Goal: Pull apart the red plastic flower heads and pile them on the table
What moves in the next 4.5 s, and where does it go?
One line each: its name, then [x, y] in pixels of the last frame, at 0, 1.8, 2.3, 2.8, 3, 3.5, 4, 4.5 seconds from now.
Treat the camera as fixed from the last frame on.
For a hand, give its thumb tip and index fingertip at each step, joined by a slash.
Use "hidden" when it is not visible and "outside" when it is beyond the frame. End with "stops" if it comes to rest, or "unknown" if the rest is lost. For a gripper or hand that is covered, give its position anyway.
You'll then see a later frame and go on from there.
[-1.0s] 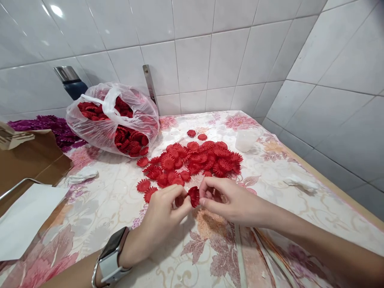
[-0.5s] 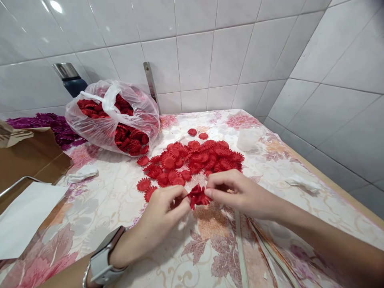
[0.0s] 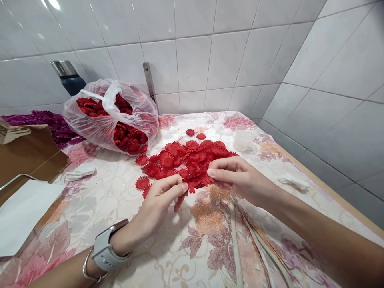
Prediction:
red plastic flower head: [193, 182] hidden hidden [190, 205] [191, 205] [190, 229] [195, 218] [192, 208]
red plastic flower head: hidden hidden hidden [206, 200] [202, 200] [205, 206] [209, 213] [207, 199]

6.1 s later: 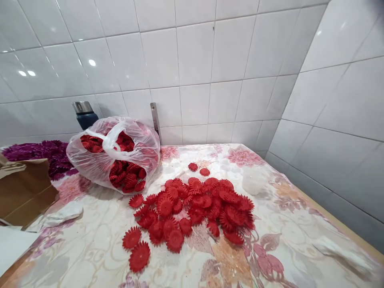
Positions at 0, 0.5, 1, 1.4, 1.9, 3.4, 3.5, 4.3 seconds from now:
red plastic flower head: hidden hidden [228, 246] [224, 266] [220, 282] [222, 287] [220, 282] [190, 230]

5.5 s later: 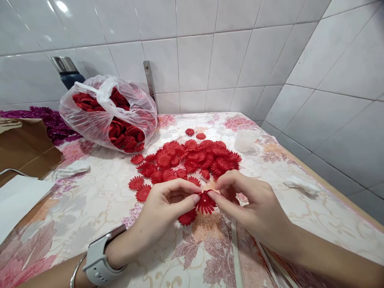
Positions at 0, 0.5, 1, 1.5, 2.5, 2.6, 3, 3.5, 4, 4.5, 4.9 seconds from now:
red plastic flower head: [187, 216] [187, 216] [187, 216] [187, 216] [187, 216] [187, 216] [187, 216] [185, 216] [202, 188] [206, 198] [206, 197]
red plastic flower head: [205, 202] [202, 192] [207, 193] [208, 194] [207, 204] [207, 201] [191, 181] [190, 183] hidden hidden hidden
left hand: [201, 197]/[205, 193] [191, 198]/[201, 197] [192, 209]/[206, 207] [197, 208]/[208, 206] [201, 203]/[205, 213] [203, 203]/[204, 213] [186, 181]/[185, 188] [174, 167]/[177, 165] [199, 190]/[204, 186] [208, 200]/[208, 197] [209, 201]/[210, 196]
right hand: [215, 192]/[214, 199] [211, 200]/[204, 205] [209, 200]/[208, 197] [209, 203]/[210, 202] [215, 209]/[217, 215] [216, 205]/[219, 208] [237, 158]/[237, 161] [195, 219]/[190, 219] [210, 194]/[206, 199] [203, 200]/[211, 204] [209, 200]/[210, 205]

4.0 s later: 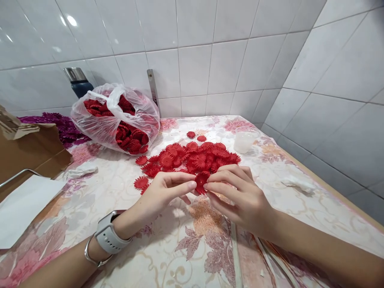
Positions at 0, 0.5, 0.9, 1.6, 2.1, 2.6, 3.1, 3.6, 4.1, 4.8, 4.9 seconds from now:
red plastic flower head: [202, 183] [205, 192] [205, 191] [201, 188] [199, 185] [194, 181] [196, 187] [199, 206] [192, 184] [201, 186] [202, 187]
red plastic flower head: hidden hidden hidden hidden [214, 173] [213, 170] [214, 189] [218, 194] [211, 180] hidden hidden
left hand: [199, 185]/[204, 182] [207, 195]/[207, 192] [209, 196]/[210, 192] [201, 193]/[200, 190] [196, 192]/[192, 192] [193, 188]/[187, 190] [188, 189]/[195, 183] [199, 199]/[189, 216] [199, 184]/[185, 194] [207, 200]/[209, 201] [206, 196]/[208, 200]
right hand: [210, 189]/[206, 194] [203, 195]/[211, 199] [209, 196]/[209, 199] [211, 180]/[216, 187] [220, 170]/[227, 176] [221, 165]/[226, 173] [207, 188]/[209, 188] [216, 184]/[225, 195] [215, 172]/[208, 172] [207, 197]/[202, 194] [207, 195]/[202, 193]

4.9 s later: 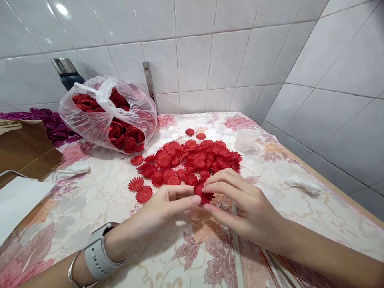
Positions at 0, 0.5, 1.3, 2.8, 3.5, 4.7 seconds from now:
red plastic flower head: [203, 194] [209, 194] [208, 198] [209, 209] [208, 199] [206, 206]
left hand: [207, 201]/[209, 205] [208, 207]/[213, 216] [206, 208]/[208, 220] [205, 210]/[205, 227] [207, 209]/[217, 208] [197, 209]/[198, 224]
right hand: [208, 199]/[202, 197] [205, 201]/[210, 201] [205, 200]/[210, 200] [211, 204]/[215, 214] [211, 203]/[213, 208] [214, 204]/[224, 208]

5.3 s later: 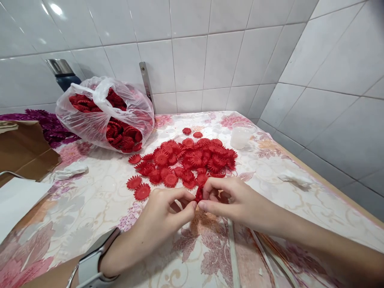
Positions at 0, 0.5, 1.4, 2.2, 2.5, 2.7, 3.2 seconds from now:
red plastic flower head: [200, 195] [201, 195] [196, 196] [209, 218] [206, 219] [210, 217] [210, 232]
red plastic flower head: hidden hidden hidden [232, 211] [225, 219] [221, 217] [227, 226]
left hand: [195, 204]/[199, 214] [187, 203]/[184, 211] [193, 196]/[187, 216] [197, 217]/[183, 234] [201, 216]/[196, 231] [201, 212]/[203, 224] [211, 214]/[197, 238]
right hand: [199, 206]/[207, 207] [213, 190]/[225, 197] [205, 197]/[214, 205] [228, 207]/[245, 213] [222, 221]/[238, 227] [212, 223]/[228, 225] [216, 218]/[243, 223]

